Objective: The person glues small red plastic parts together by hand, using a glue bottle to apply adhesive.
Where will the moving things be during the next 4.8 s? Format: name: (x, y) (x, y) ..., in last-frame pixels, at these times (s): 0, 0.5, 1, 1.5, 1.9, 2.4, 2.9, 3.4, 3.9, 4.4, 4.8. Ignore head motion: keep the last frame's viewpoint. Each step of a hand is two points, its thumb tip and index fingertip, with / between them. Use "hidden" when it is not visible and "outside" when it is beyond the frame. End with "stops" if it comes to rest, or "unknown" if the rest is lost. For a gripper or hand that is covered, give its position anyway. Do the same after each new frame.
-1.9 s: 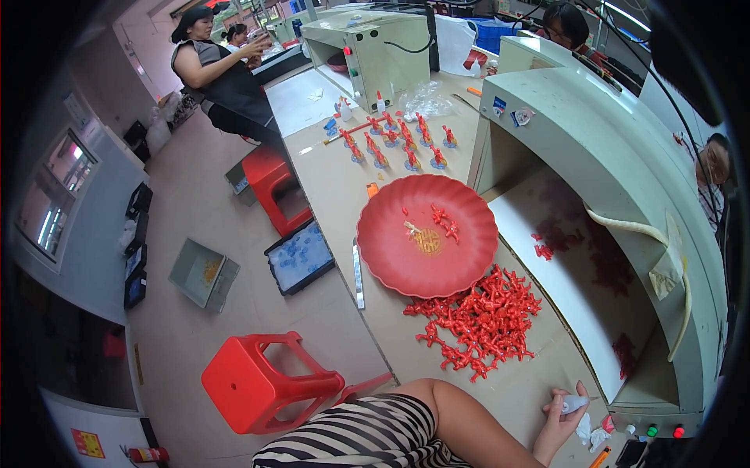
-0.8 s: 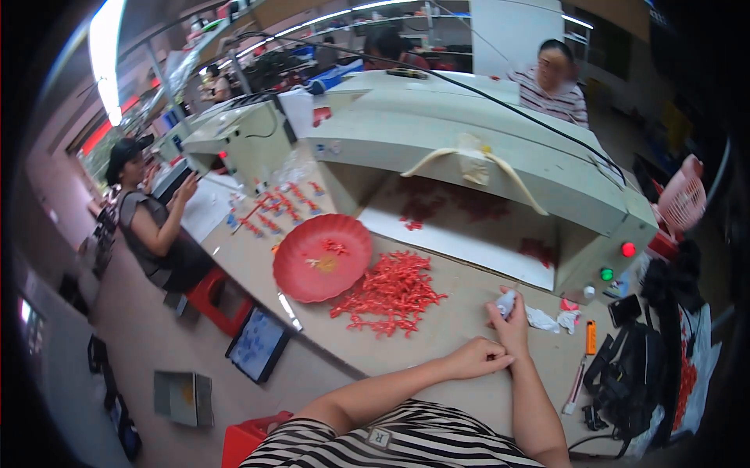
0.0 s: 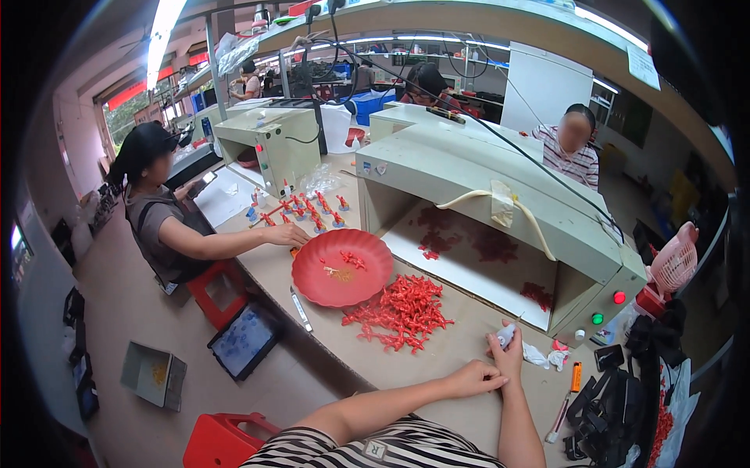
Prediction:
bunch of red plastic parts: (493, 245) (493, 245) (493, 245) (490, 256) (487, 265) (483, 277) (471, 271) (477, 274) (483, 270) stops
left hand: (506, 381)/(488, 389) (511, 381)/(492, 389) (505, 391)/(486, 397) (487, 256)/(483, 245) (517, 255)/(517, 241) (487, 284)/(493, 276) (481, 228)/(481, 214) (495, 261)/(496, 244) (478, 270)/(480, 246) (450, 231)/(449, 218) (460, 237)/(457, 221)
right hand: (492, 339)/(505, 326) (497, 338)/(510, 326) (490, 344)/(503, 332) (506, 338)/(518, 330) stops

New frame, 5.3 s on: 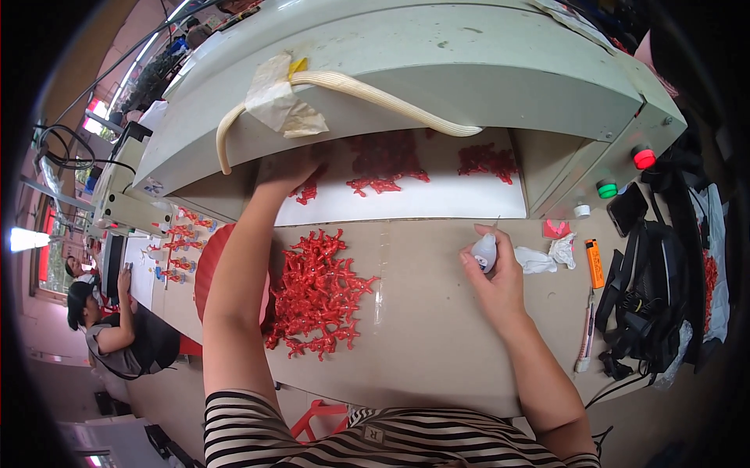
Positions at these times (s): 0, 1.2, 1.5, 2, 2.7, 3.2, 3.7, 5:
left hand: (326, 150)/(324, 137) (358, 198)/(359, 191) (303, 175)/(302, 163) (312, 131)/(294, 105) (323, 118)/(305, 86) (277, 136)/(257, 107) (293, 154)/(291, 140) (334, 141)/(329, 144)

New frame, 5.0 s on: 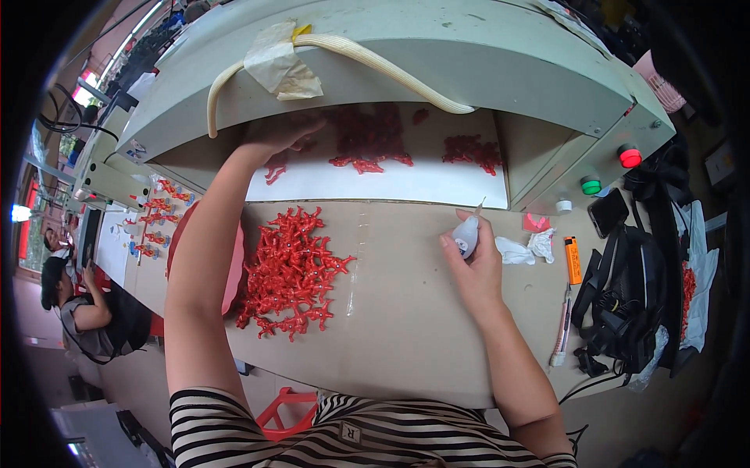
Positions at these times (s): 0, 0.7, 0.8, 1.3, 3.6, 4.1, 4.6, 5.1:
small white glue bottle: (466, 235) (466, 237) (466, 237) (464, 237) (453, 260) (451, 262) (454, 258) (455, 253)
small red plastic figure: hidden hidden hidden (281, 198) (406, 256) stops
left hand: (321, 119)/(316, 123) (386, 99)/(375, 76) (391, 104)/(382, 76) (284, 177)/(301, 168) (403, 272)/(397, 237) (402, 270)/(394, 233) (402, 268)/(398, 239) (403, 267)/(409, 246)
right hand: (448, 241)/(461, 220) (447, 242)/(460, 220) (447, 244)/(461, 220) (446, 243)/(459, 221) (427, 267)/(428, 261) (423, 267)/(427, 264) (426, 264)/(427, 263) (427, 260)/(426, 261)

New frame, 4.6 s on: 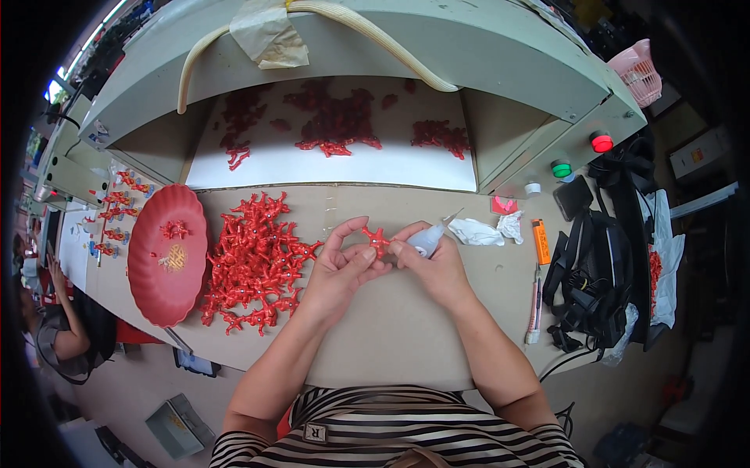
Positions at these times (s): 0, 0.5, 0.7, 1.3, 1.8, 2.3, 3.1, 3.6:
small white glue bottle: (425, 241) (426, 236) (421, 244) (417, 270) (437, 251) (452, 246) (425, 256) (424, 256)
small red plastic figure: (376, 241) (380, 243) (371, 245) (361, 262) (355, 263) (353, 255) stops
left hand: (372, 252)/(367, 223) (373, 251)/(378, 230) (378, 254)/(379, 229) (374, 260)/(385, 244) (379, 274)/(381, 240) (376, 270)/(377, 233) (382, 271)/(381, 236) (382, 272)/(380, 236)
right hand: (397, 248)/(397, 247) (397, 243)/(396, 245) (393, 250)/(393, 250) (388, 275)/(390, 265) (419, 272)/(427, 250) (443, 255)/(456, 240) (412, 267)/(428, 250) (410, 269)/(427, 250)

